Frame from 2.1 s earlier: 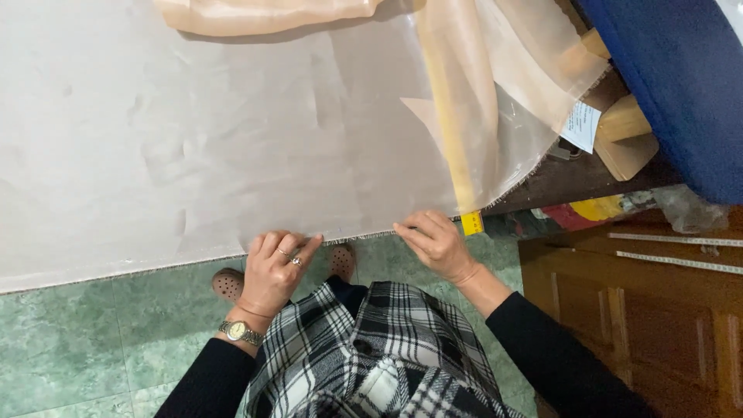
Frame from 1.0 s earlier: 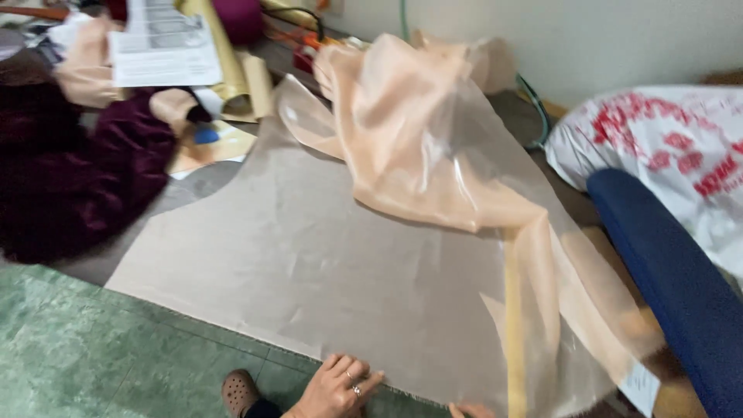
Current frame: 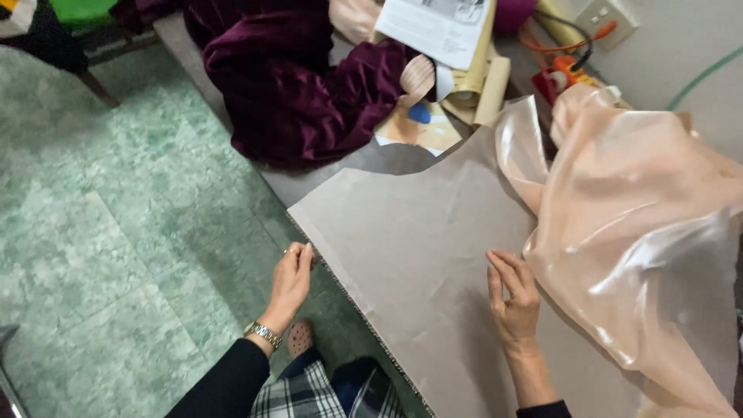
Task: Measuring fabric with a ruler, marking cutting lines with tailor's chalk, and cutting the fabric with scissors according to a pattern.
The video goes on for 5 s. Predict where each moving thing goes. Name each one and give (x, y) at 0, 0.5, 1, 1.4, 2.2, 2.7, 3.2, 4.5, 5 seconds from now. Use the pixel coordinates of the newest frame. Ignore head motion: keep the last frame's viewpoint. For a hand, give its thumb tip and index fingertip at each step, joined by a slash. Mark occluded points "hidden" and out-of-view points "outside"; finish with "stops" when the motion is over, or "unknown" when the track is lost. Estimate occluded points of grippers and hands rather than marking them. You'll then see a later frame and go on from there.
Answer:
blue tailor's chalk: (419, 114) (419, 114) (419, 114) (419, 114) (419, 114) (419, 114) (413, 109) (399, 225) (341, 197)
sheer peach fabric: (546, 273) (533, 259) (554, 255) stops
left hand: (307, 247)/(308, 266) (305, 247)/(305, 261) (299, 241)/(283, 231) (362, 241)/(330, 205) (364, 239)/(332, 203) (364, 241)/(331, 204) (365, 239)/(331, 202) (390, 242)/(379, 215) unknown
right hand: (493, 269)/(488, 255) (464, 227)/(456, 215) (461, 220)/(454, 207) (409, 202)/(408, 174) (409, 198)/(403, 173) (431, 139)/(427, 129) (408, 113)/(421, 107) (406, 227)/(416, 218) (476, 243)/(473, 234)

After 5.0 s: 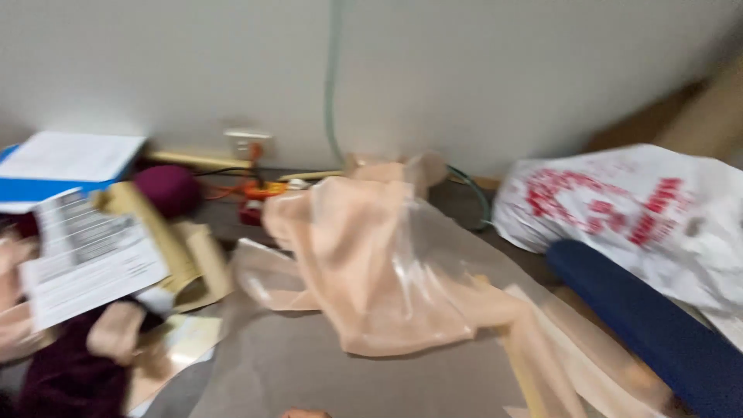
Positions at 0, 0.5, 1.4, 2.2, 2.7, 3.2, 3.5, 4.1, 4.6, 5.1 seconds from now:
right hand: (291, 415)/(286, 406) outside outside outside outside outside outside outside outside outside

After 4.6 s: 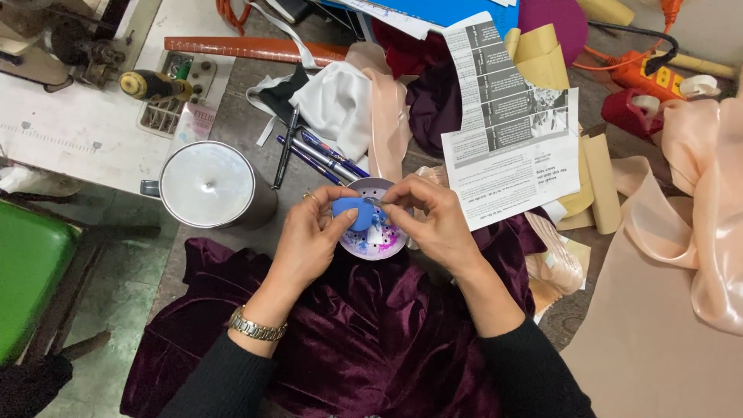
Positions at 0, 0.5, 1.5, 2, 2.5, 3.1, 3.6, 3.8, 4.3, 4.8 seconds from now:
blue tailor's chalk: (353, 212) (350, 207) (353, 209) (353, 213) (351, 211) (351, 210) (351, 211) (353, 213) (356, 210) (382, 216)
small razor blade: (374, 203) (366, 224) (386, 188) (385, 210) (381, 203) (383, 199) (380, 214) (386, 206) (385, 225) hidden
left hand: (354, 214)/(357, 197) (355, 207)/(356, 184) (358, 214)/(358, 198) (350, 215)/(350, 201) (352, 213)/(351, 199) (352, 213)/(351, 199) (350, 215)/(348, 199) (351, 215)/(350, 201) (358, 213)/(356, 198) (371, 225)/(383, 199)
right hand: (385, 210)/(381, 201) (378, 230)/(371, 224) (385, 206)/(384, 198) (383, 221)/(377, 218) (383, 215)/(375, 211) (383, 215)/(376, 212) (382, 222)/(376, 219) (383, 217)/(376, 212) (385, 231)/(380, 228) (390, 240)/(399, 196)

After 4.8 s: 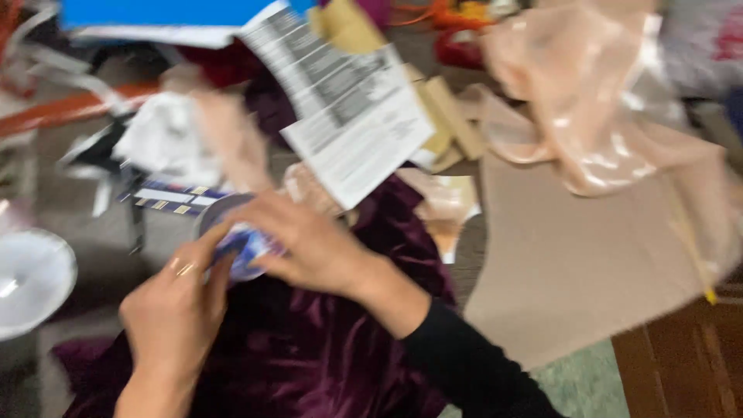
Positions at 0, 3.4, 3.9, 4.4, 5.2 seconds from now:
blue tailor's chalk: (236, 242) outside outside outside outside
yellow ruler: (693, 246) (693, 246) (693, 246) (693, 246) (715, 257)
right hand: (250, 262)/(234, 218) outside outside outside outside

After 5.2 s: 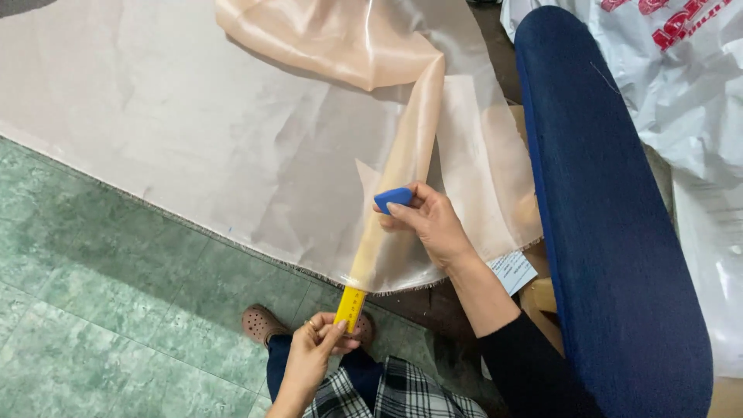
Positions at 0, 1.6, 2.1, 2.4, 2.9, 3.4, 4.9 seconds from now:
blue tailor's chalk: (394, 200) (322, 190) (220, 195) (177, 181) (111, 145) (257, 119) (300, 62)
yellow ruler: (374, 232) hidden hidden hidden (63, 268) (134, 250) (201, 245)
right hand: (387, 207)/(393, 201) (312, 200)/(321, 188) (214, 204)/(224, 188) (165, 192)/(181, 180) (102, 155)/(113, 151) (248, 123)/(257, 120) (291, 64)/(299, 64)

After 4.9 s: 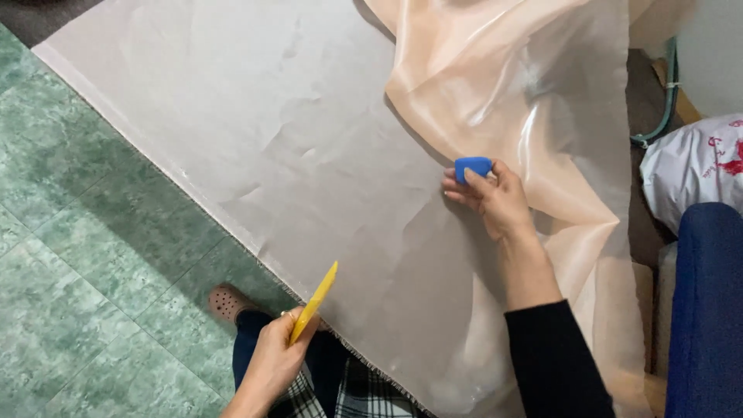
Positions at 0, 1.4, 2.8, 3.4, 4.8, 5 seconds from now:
blue tailor's chalk: (472, 170) (474, 165) (382, 287) (380, 292) stops
yellow ruler: (304, 318) (289, 324) (239, 393) stops
left hand: (317, 315)/(314, 336) (308, 315)/(294, 339) (271, 364)/(270, 345) (274, 363)/(273, 344) stops
right hand: (465, 170)/(467, 168) (465, 169)/(469, 165) (377, 295)/(382, 288) (377, 301)/(380, 293) stops

